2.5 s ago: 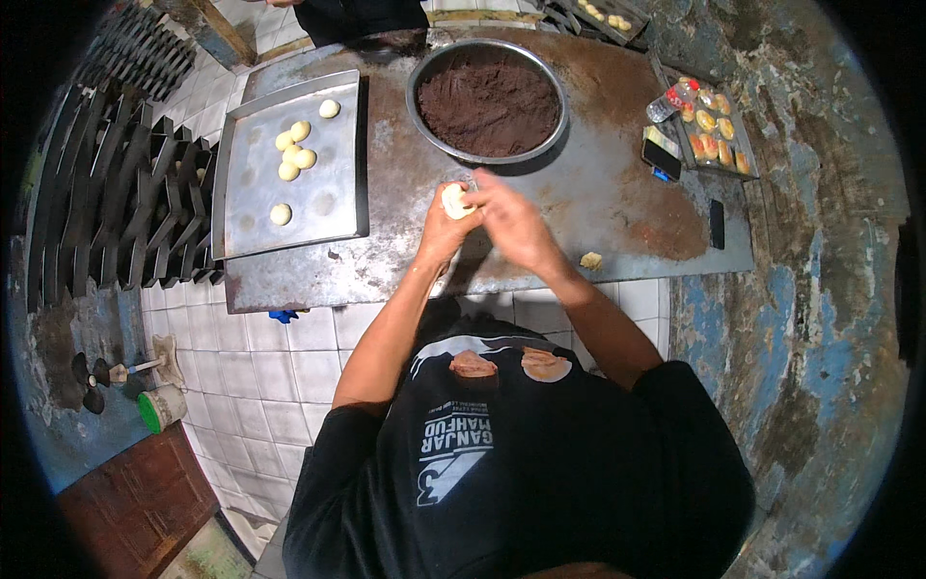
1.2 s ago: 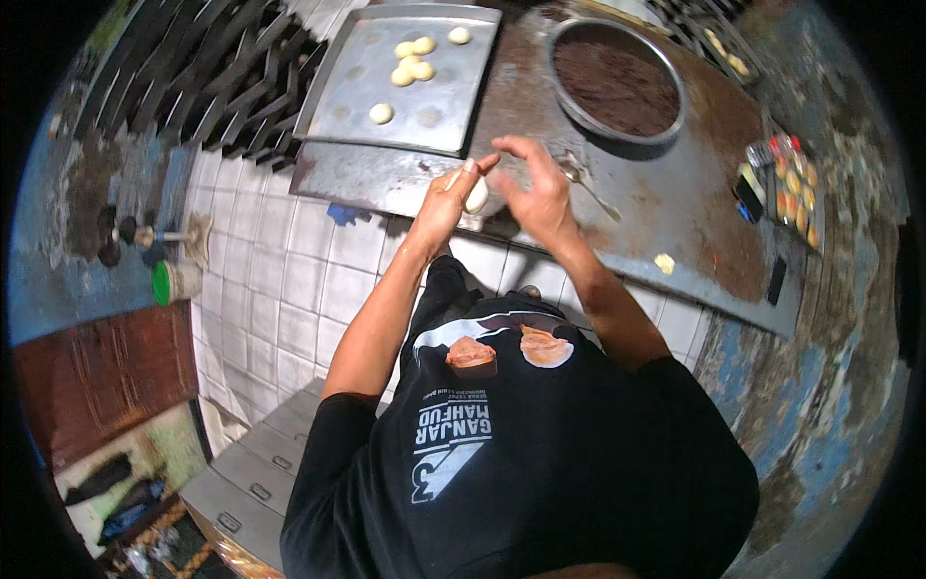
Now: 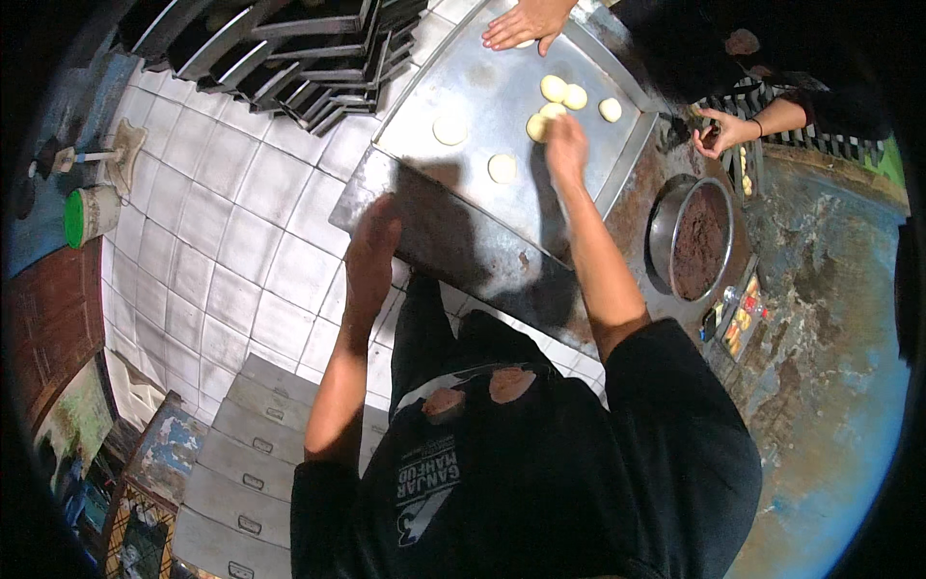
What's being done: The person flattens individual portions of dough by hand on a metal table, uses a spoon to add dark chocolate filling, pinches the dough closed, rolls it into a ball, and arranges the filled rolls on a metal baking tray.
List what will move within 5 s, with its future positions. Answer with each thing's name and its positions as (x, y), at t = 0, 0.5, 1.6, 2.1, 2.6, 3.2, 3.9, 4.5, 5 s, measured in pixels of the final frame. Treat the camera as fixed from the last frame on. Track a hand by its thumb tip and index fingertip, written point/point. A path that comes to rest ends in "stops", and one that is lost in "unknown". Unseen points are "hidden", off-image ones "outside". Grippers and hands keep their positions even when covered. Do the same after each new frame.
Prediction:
metal spoon: (623, 312) (623, 312) (617, 290) (665, 277) (666, 266) (649, 285) (629, 305) stops
pale dough ball: (561, 127) (576, 304) (635, 353) (670, 281) (672, 262) (647, 319) (658, 390) (626, 404) (584, 313)
left hand: (395, 221)/(389, 197) (565, 281)/(562, 272) (620, 362)/(631, 328) (655, 292)/(665, 267) (666, 269)/(668, 248) (640, 331)/(655, 307) (667, 395)/(671, 371) (631, 398)/(634, 366) (597, 297)/(596, 272)
right hand: (550, 119)/(544, 116) (568, 299)/(571, 289) (616, 321)/(617, 314) (669, 298)/(666, 300) (672, 296)/(671, 286) (654, 320)/(664, 302) (660, 386)/(673, 365) (638, 400)/(648, 379) (599, 295)/(578, 289)

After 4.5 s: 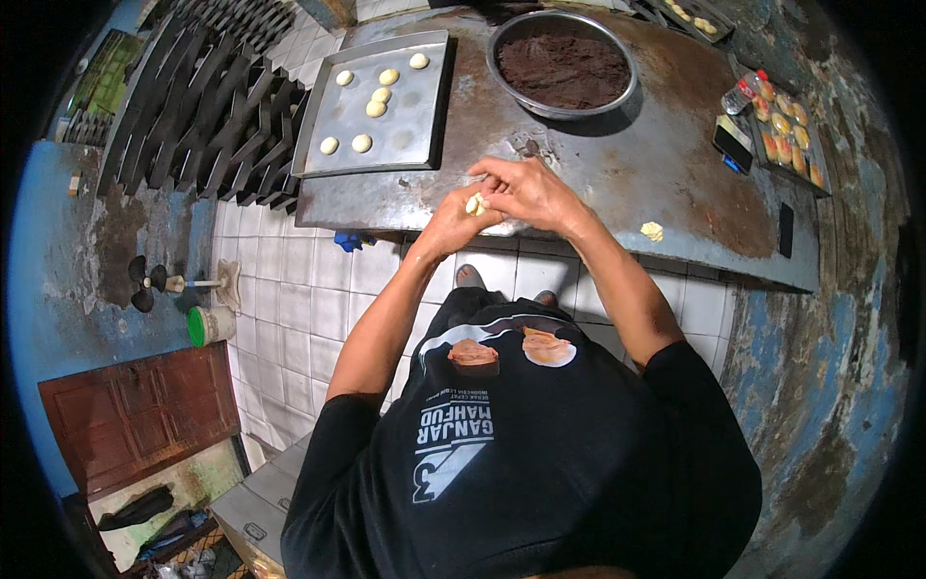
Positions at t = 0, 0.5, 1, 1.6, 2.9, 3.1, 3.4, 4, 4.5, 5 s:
metal spoon: (531, 151) (531, 151) (531, 151) (531, 151) (545, 155) (527, 100) (540, 104) (533, 147) (543, 164) (543, 164)
pale dough ball: (476, 204) (408, 171) (422, 140) hidden (404, 133) stops
pale dough ball: (375, 109) (375, 109) (375, 109) (378, 118) (479, 145) (473, 108) (477, 84) (482, 117) (524, 162) (547, 245)
left hand: (498, 201)/(490, 175) (388, 148)/(405, 140) (332, 169)/(337, 160) (334, 162)/(341, 159) (498, 166)/(490, 142) (490, 127)/(485, 111) (496, 101)/(487, 85) (497, 133)/(492, 115) (548, 173)/(540, 162) (553, 254)/(558, 229)
right hand: (488, 191)/(481, 164) (398, 147)/(392, 158) (406, 147)/(401, 130) (384, 122)/(396, 120) (547, 170)/(548, 170) (541, 117)/(543, 120) (542, 99)/(545, 107) (538, 160)/(539, 145) (556, 174)/(557, 146) (553, 243)/(549, 235)

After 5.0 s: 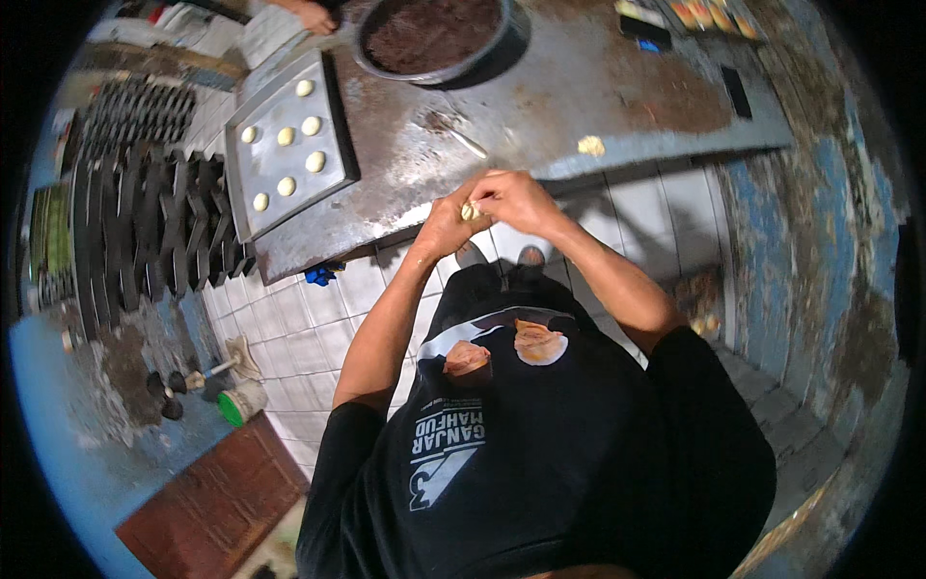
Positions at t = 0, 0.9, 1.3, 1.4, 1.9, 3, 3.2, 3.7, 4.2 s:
metal spoon: (460, 136) (460, 136) (460, 136) (460, 136) (460, 136) (460, 136) (460, 136) (444, 124) (412, 66)
pale dough ball: (470, 211) (364, 208) (299, 192) (284, 193) (258, 167) stops
pale dough ball: (285, 136) (285, 136) (285, 136) (285, 136) (285, 136) (381, 182) (411, 179) (401, 188) (358, 111)
left hand: (488, 214)/(484, 187) (378, 185)/(390, 175) (287, 183)/(308, 165) (272, 185)/(293, 171) (256, 237)/(243, 238) (342, 166)/(359, 174) (371, 157)/(394, 164) (412, 186)/(407, 169) (365, 106)/(352, 96)
right hand: (479, 205)/(473, 199) (368, 181)/(356, 165) (305, 182)/(306, 185) (287, 183)/(288, 194) (259, 176)/(256, 163) (369, 183)/(371, 178) (402, 178)/(399, 170) (448, 138)/(450, 139) (415, 71)/(423, 75)

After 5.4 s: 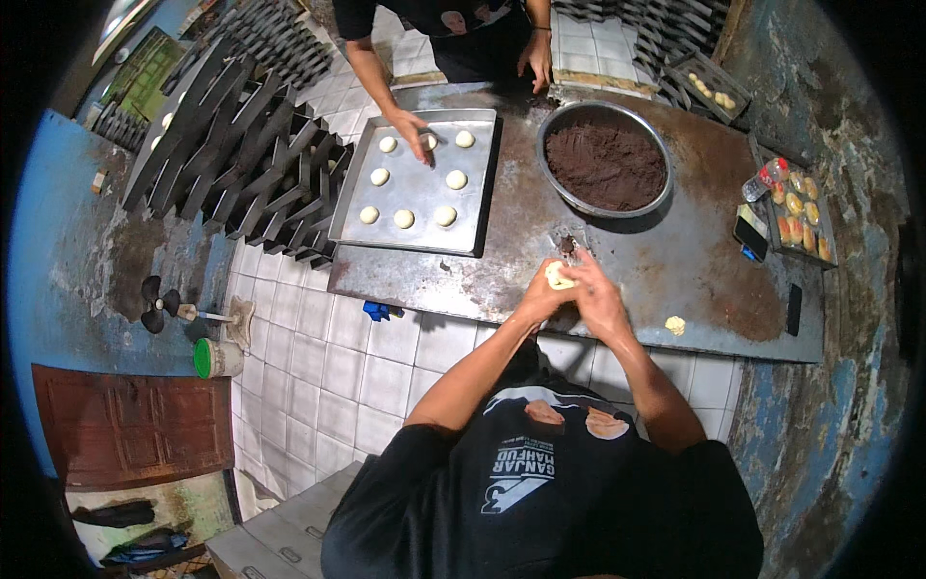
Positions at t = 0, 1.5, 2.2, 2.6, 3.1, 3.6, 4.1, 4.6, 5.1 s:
metal baking tray: (417, 181) (417, 181) (417, 181) (416, 182) (423, 189) (285, 146) (140, 143) (155, 127) (155, 127)
pale dough ball: (560, 275) (357, 211) (301, 146) (288, 135) (218, 172) (218, 172) (218, 172) hidden hidden
left hand: (580, 288)/(568, 265) (437, 230)/(455, 223) (325, 238)/(318, 234) (348, 239)/(352, 237) (341, 256)/(338, 240) (202, 261)/(201, 233) (103, 223)/(109, 205) (123, 215)/(132, 201) (327, 319)/(339, 296)
right hand: (582, 279)/(583, 247) (447, 234)/(438, 240) (411, 188)/(411, 171) (408, 183)/(413, 164) (519, 249)/(522, 241) (494, 164)/(499, 135) (235, 23)/(233, 37) (231, 69)/(249, 46) (474, 375)/(482, 382)

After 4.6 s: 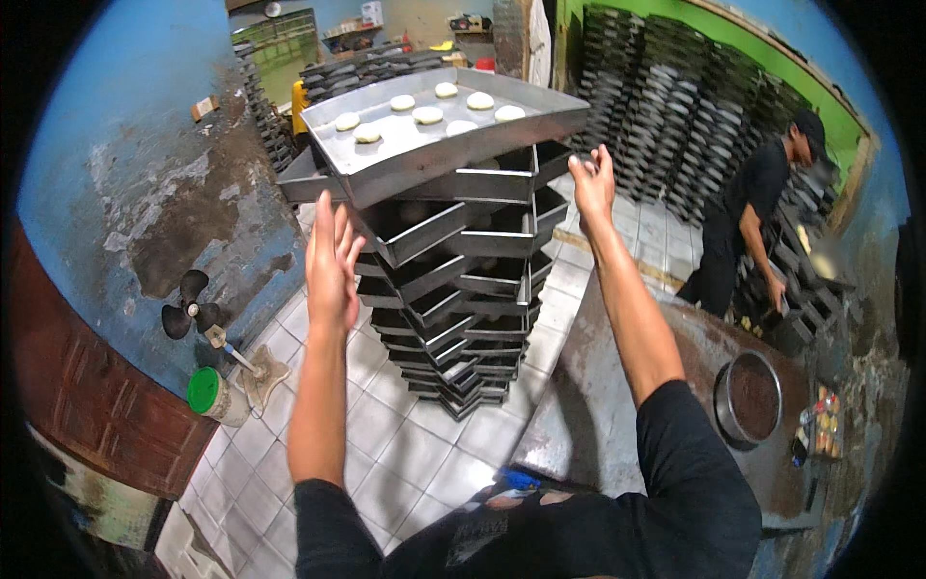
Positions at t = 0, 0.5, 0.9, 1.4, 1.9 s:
left hand: (331, 218)/(330, 200) (513, 491)/(526, 469) (585, 523)/(599, 500) (629, 566)/(643, 540) (680, 429)/(678, 406)
right hand: (575, 164)/(595, 154) (599, 549)/(601, 554) (593, 561)/(592, 563) (607, 551)/(605, 556) (672, 333)/(669, 345)

